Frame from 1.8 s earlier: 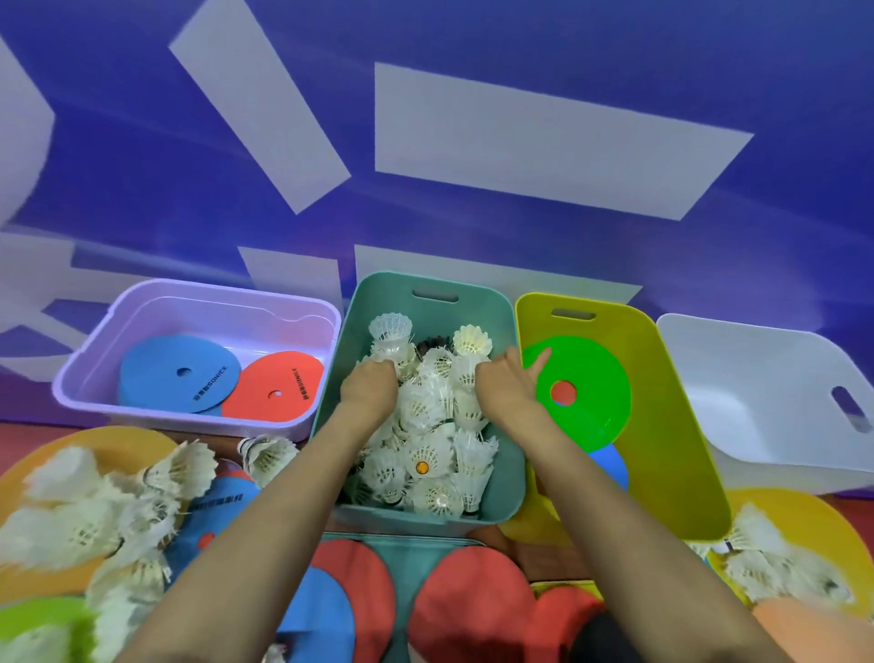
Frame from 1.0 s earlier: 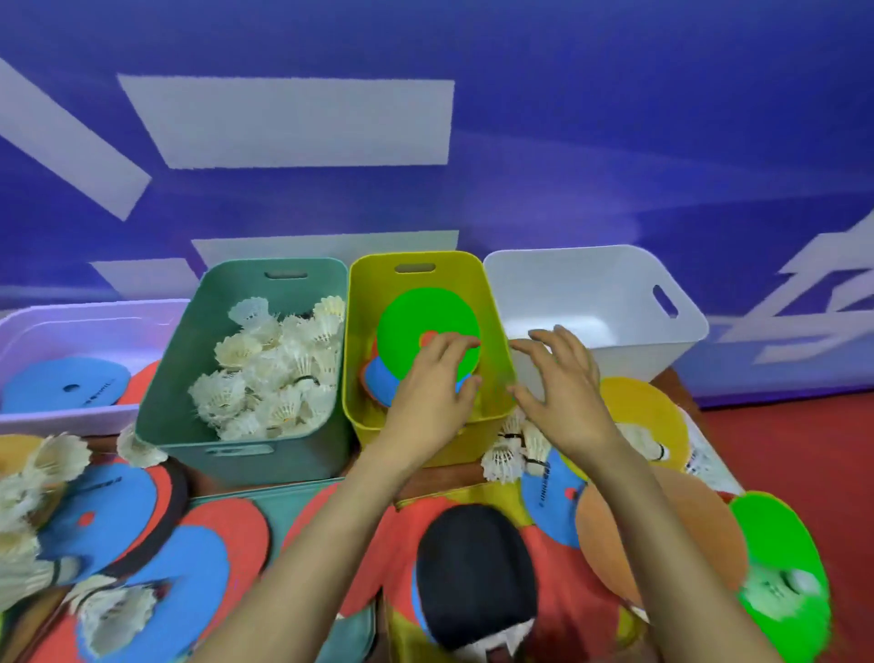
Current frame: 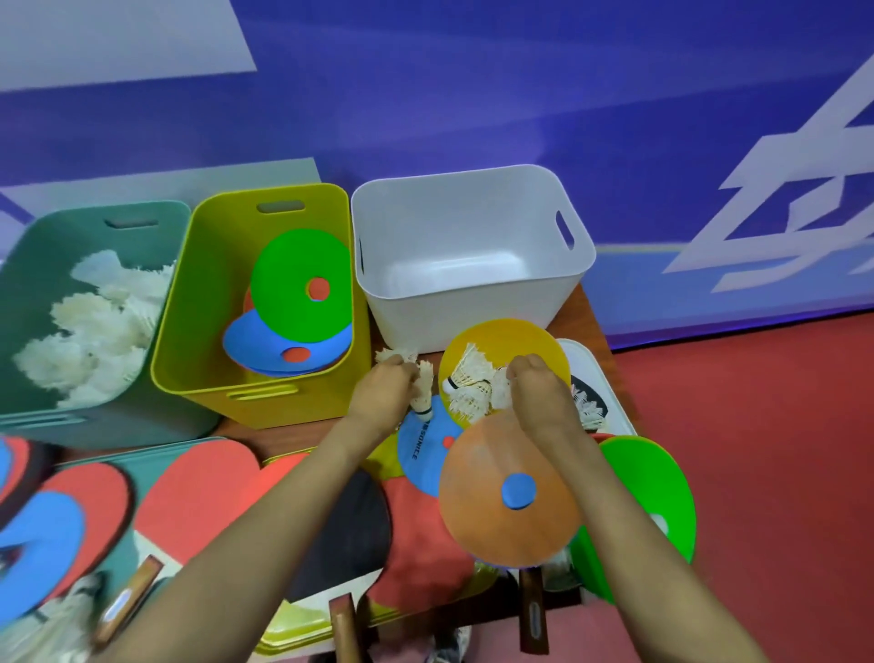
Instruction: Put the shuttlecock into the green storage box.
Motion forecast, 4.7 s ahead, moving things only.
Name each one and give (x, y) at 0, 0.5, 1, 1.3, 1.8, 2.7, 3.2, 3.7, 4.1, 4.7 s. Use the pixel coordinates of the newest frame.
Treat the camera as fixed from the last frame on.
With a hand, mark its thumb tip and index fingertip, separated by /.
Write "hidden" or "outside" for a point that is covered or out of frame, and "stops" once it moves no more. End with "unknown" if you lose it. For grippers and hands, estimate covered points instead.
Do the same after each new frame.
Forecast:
white feather shuttlecock: (421, 384) (273, 308) outside (9, 225) (69, 263) (69, 273) stops
white feather shuttlecock: (501, 388) (378, 288) (82, 257) (136, 223) (168, 255) (185, 257) stops
white feather shuttlecock: (470, 401) (470, 401) (470, 401) (470, 401) (470, 401) (470, 401) (473, 398) (468, 393) (462, 386) (317, 329)
white feather shuttlecock: (470, 368) (470, 368) (470, 368) (470, 368) (470, 368) (470, 368) (509, 387) (485, 372) (496, 361) (392, 301)
left hand: (409, 382)/(410, 377) (272, 339)/(276, 340) outside (15, 252)/(32, 249) (81, 292)/(96, 279) (205, 318)/(210, 285) (463, 403)/(467, 374) (443, 404)/(462, 373) (455, 388)/(449, 369) (257, 346)/(286, 320)
right hand: (529, 384)/(515, 368) (382, 292)/(384, 276) (75, 261)/(90, 257) (131, 215)/(144, 209) (142, 251)/(160, 240) (247, 312)/(252, 274) (508, 397)/(512, 364) (498, 389)/(499, 366) (497, 375)/(494, 336) (353, 343)/(375, 259)

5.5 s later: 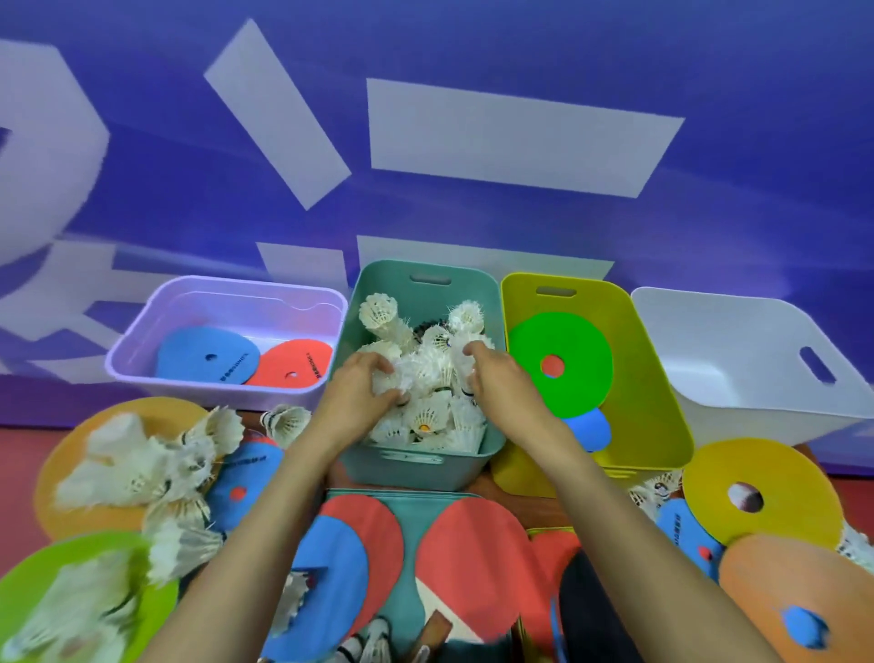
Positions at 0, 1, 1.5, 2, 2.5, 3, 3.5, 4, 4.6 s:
white feather shuttlecock: (645, 502) hidden hidden (650, 490) (672, 510) (679, 453) (382, 377) (407, 417) (410, 430)
white feather shuttlecock: (664, 484) (664, 484) (664, 484) (666, 468) (700, 469) (724, 400) (461, 375) (444, 430) (448, 436)
left hand: (401, 391)/(390, 369) (463, 385)/(461, 360) (753, 496)/(751, 474) (675, 511)/(675, 481) (673, 531)/(677, 506) (756, 480)/(676, 430) (397, 391)/(365, 357) (415, 431)/(414, 393) (414, 445)/(413, 448)
right hand: (482, 374)/(468, 346) (507, 380)/(506, 339) (781, 486)/(784, 453) (697, 503)/(673, 459) (731, 478)/(724, 478) (755, 423)/(746, 419) (480, 376)/(479, 380) (466, 427)/(454, 424) (448, 424)/(444, 408)

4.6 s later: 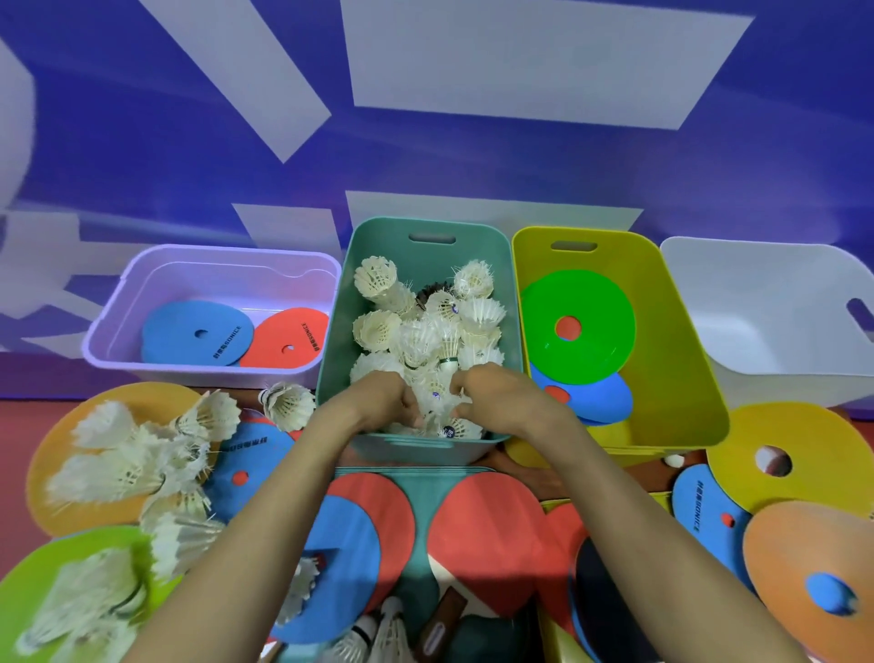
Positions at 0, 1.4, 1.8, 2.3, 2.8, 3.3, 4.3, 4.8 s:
white feather shuttlecock: (675, 461) (703, 418) (730, 423) (858, 439) (638, 388) (380, 350) (416, 398) hidden
white feather shuttlecock: hidden outside outside outside (710, 407) (459, 359) (447, 405) hidden
left hand: (420, 425)/(419, 429) (718, 452)/(704, 423) (733, 428)/(719, 423) (864, 444)/(845, 445) (641, 408)/(637, 411) (380, 356)/(378, 363) (422, 381)/(414, 387) (446, 363)/(444, 347)
right hand: (456, 403)/(451, 384) outside outside outside (756, 406)/(732, 391) (474, 346)/(457, 340) (466, 381)/(446, 388) (486, 395)/(487, 352)

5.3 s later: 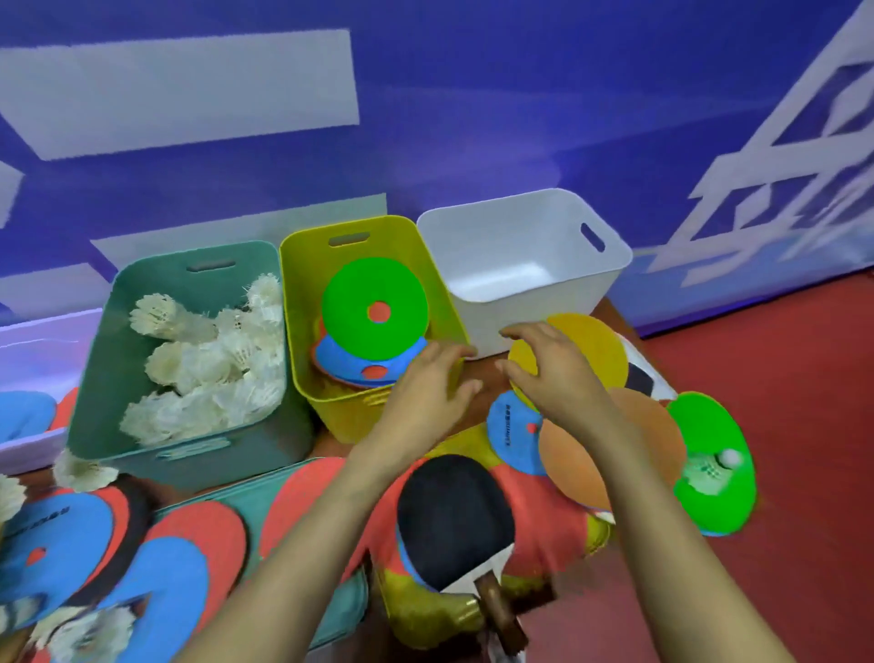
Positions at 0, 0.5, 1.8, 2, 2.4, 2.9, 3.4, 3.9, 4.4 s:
orange disc cone: (615, 448) (607, 451) (419, 272) (369, 206) (348, 258) (358, 288) (382, 292) stops
blue disc cone: (607, 455) (608, 455) (358, 334) (347, 332) (375, 358) (380, 349) (409, 344) stops
yellow disc cone: (574, 358) (574, 358) (574, 358) (574, 358) (574, 358) (574, 358) (574, 358) (565, 364) (557, 365)
left hand: (478, 383)/(476, 351) (555, 429)/(543, 411) (294, 306)/(299, 293) (275, 311)/(280, 303) (320, 334)/(325, 339) (328, 349)/(336, 341) (491, 278)/(492, 252) (526, 375)/(512, 362) (515, 354)/(520, 354)
right hand: (502, 362)/(502, 330) (644, 405)/(639, 387) (498, 245)/(493, 241) (450, 190)/(437, 180) (389, 226)/(380, 220) (392, 264)/(379, 241) (531, 256)/(527, 228) (604, 341)/(609, 326) (607, 338)/(600, 320)

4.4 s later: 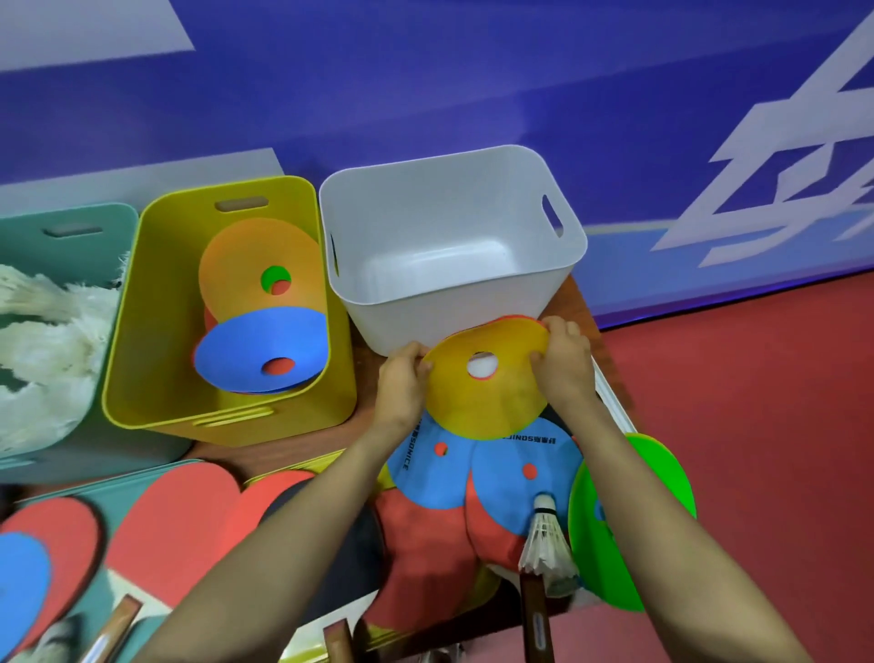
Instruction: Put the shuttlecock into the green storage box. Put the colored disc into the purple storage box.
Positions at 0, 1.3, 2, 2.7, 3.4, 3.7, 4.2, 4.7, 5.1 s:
white feather shuttlecock: (546, 541) (546, 541) (546, 541) (546, 541) (553, 543) (517, 520) (357, 436) outside outside
white feather shuttlecock: (642, 546) (642, 546) (642, 546) (642, 546) (629, 531) (618, 512) (421, 416) outside (28, 280)
yellow disc cone: (485, 377) (212, 220) (253, 262) stops
red disc cone: (500, 320) (233, 344) (277, 349) (261, 349) stops
left hand: (425, 365)/(432, 365) (123, 333)/(141, 315) (207, 344)/(212, 308) (454, 483)/(453, 432) (531, 562)/(552, 514) (492, 522)/(509, 503) (309, 453)/(325, 431) outside outside
right hand: (545, 354)/(543, 329) (274, 201)/(267, 192) (286, 261)/(264, 208) (519, 448)/(524, 404) (647, 552)/(644, 503) (644, 529)/(636, 494) (447, 449)/(441, 421) (28, 372)/(4, 330) outside/(40, 216)

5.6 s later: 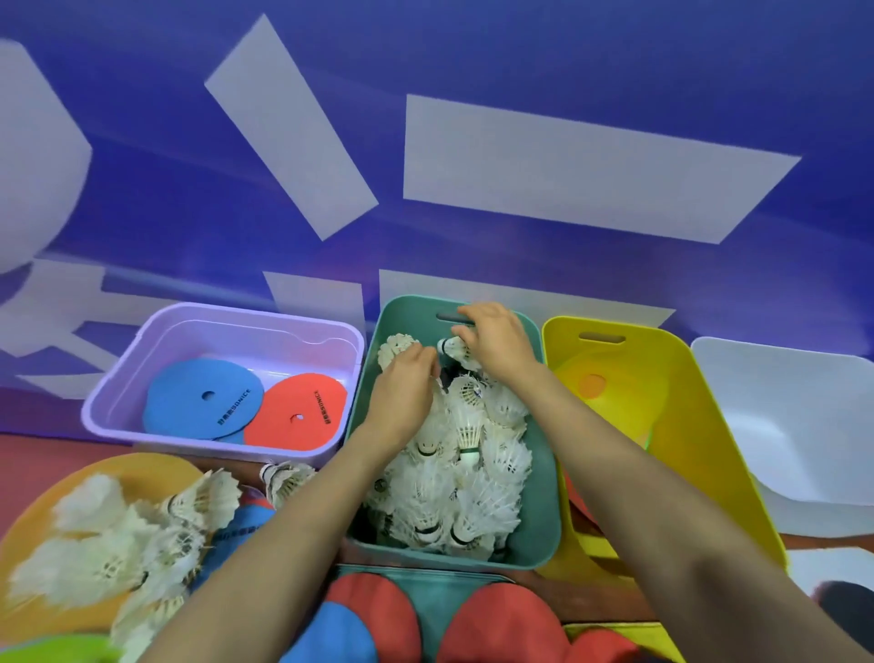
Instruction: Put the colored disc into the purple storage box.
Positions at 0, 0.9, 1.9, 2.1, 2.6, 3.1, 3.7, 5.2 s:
white feather shuttlecock: (432, 372) (453, 349) (463, 358) stops
white feather shuttlecock: (459, 350) (495, 363) (508, 364) stops
green disc cone: outside outside outside outside outside outside outside (615, 419)
yellow disc cone: hidden hidden hidden hidden outside outside outside (644, 499)
left hand: (419, 373)/(432, 371) (430, 330)/(441, 316) (604, 437)/(587, 402) (784, 562)/(764, 521) outside outside outside (597, 500)/(586, 481)
right hand: (454, 327)/(458, 311) (493, 359)/(489, 340) (635, 434)/(637, 387) (822, 542)/(821, 491) outside outside outside (676, 405)/(663, 367)

